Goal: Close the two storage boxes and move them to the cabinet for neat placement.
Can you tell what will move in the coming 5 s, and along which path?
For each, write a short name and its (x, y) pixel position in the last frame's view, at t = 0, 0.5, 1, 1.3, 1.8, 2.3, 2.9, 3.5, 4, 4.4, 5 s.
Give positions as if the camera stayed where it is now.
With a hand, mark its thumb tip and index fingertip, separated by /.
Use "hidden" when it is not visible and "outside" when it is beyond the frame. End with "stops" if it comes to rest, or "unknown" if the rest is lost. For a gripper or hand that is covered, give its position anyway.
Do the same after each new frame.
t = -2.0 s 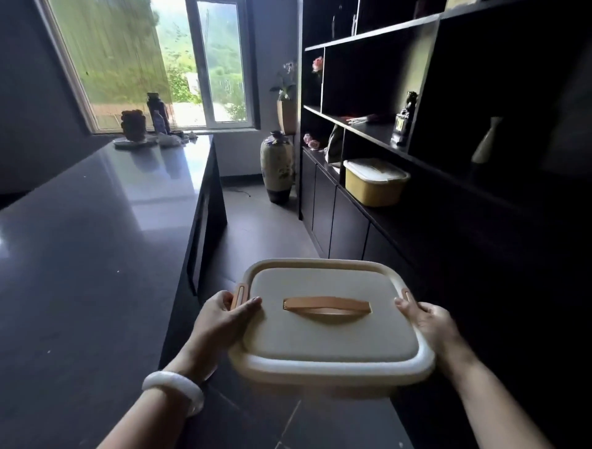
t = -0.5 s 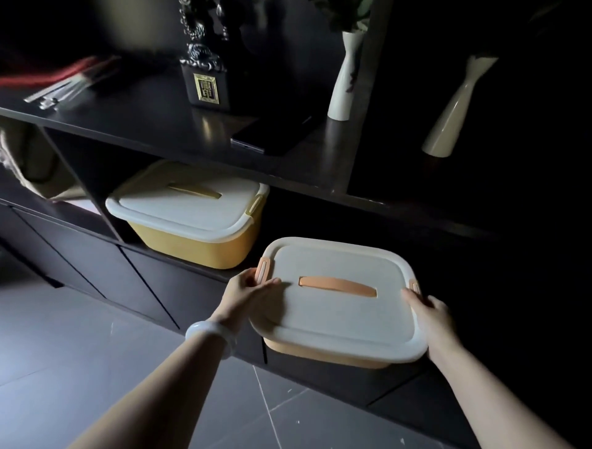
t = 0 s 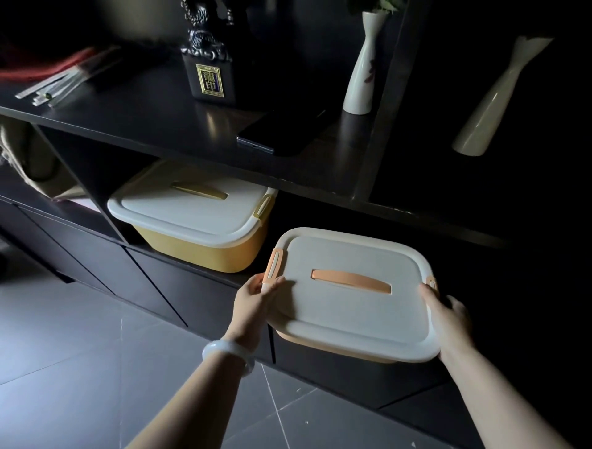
orange storage box with white lid: (350, 293) (340, 277) (334, 262) (333, 261) (332, 260) (332, 260) (331, 260) (331, 260) (302, 238) (302, 238) hidden
left hand: (285, 279)/(281, 278) (282, 282)/(278, 265) (275, 264)/(272, 260) (274, 261)/(271, 256) (275, 260)/(270, 251) (274, 262)/(270, 252) (274, 261)/(270, 254) (294, 309)/(281, 299) (468, 381)/(456, 342) outside unknown
right hand: (421, 285)/(427, 294) (409, 272)/(416, 281) (398, 257)/(408, 271) (396, 254)/(407, 268) (396, 253)/(408, 268) (394, 253)/(404, 266) (393, 253)/(407, 267) (395, 265)/(407, 277) (516, 384)/(532, 357) outside unknown

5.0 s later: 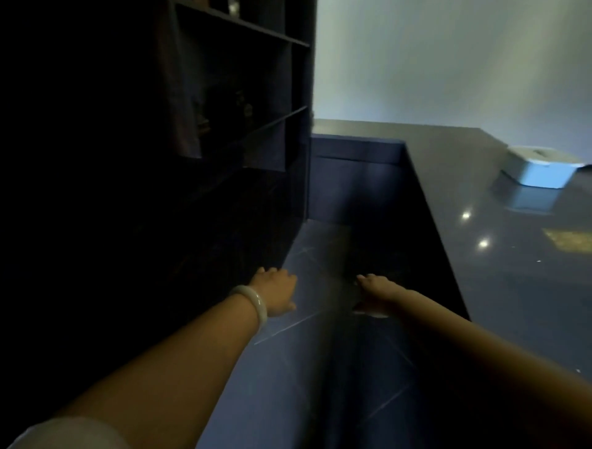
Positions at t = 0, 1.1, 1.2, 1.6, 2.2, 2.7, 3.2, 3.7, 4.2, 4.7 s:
blue storage box with white lid: (542, 167) (542, 167) (542, 167) (542, 167) (542, 167) (538, 168) (529, 171) (497, 180) (464, 201) (400, 230)
left hand: (296, 302)/(289, 282) (386, 165)/(386, 158) (390, 161)/(392, 154) (419, 152)/(426, 148) (488, 145)/(496, 143) (527, 143)/(525, 147) (524, 148)/(519, 153) (503, 157)/(499, 160) (487, 176)/(485, 180) (447, 207)/(451, 213)
right hand: (349, 310)/(352, 282) (413, 176)/(417, 169) (417, 173)/(423, 166) (448, 168)/(462, 164) (520, 171)/(537, 173) (559, 161)/(570, 170) (541, 163)/(543, 174) (499, 171)/(494, 179) (451, 192)/(441, 196) (369, 210)/(362, 221)

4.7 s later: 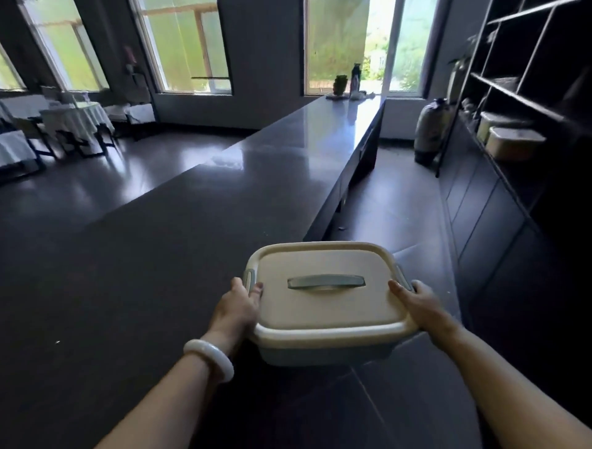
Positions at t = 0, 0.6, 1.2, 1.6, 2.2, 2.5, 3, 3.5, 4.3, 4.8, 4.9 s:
blue storage box with white lid: (327, 299) (397, 221) (434, 177) (447, 164) (494, 159) (512, 163) (526, 167) stops
left hand: (258, 281)/(246, 291) (357, 195)/(347, 202) (404, 158)/(396, 164) (422, 146)/(415, 149) (478, 135)/(469, 138) (501, 138)/(492, 141) (517, 142)/(509, 146) (494, 155)/(509, 148) (502, 146)/(511, 147) (500, 151)/(508, 150) (501, 151)/(509, 149)
right hand: (388, 282)/(393, 290) (443, 214)/(445, 224) (471, 169)/(474, 178) (477, 158)/(480, 166) (518, 157)/(526, 166) (533, 160)/(541, 173) (544, 166)/(551, 179) (542, 166)/(544, 177) (543, 164)/(550, 176) stops

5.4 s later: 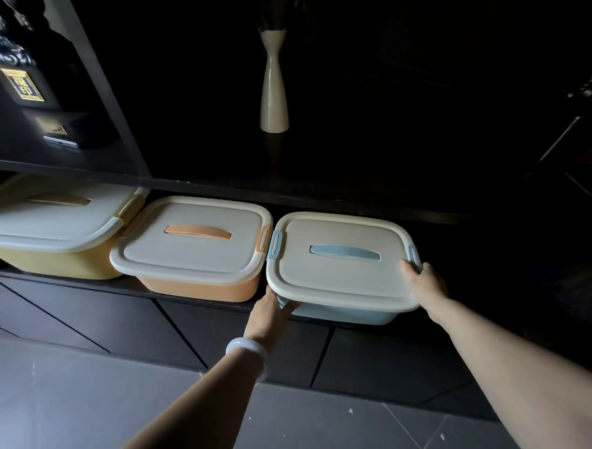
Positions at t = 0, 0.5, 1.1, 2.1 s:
left hand: (303, 296)/(291, 277) (312, 299)/(300, 316) (312, 295)/(318, 304) (307, 311)/(304, 324)
right hand: (403, 260)/(422, 264) (402, 261)/(423, 264) (402, 261)/(419, 265) (410, 273)/(425, 284)

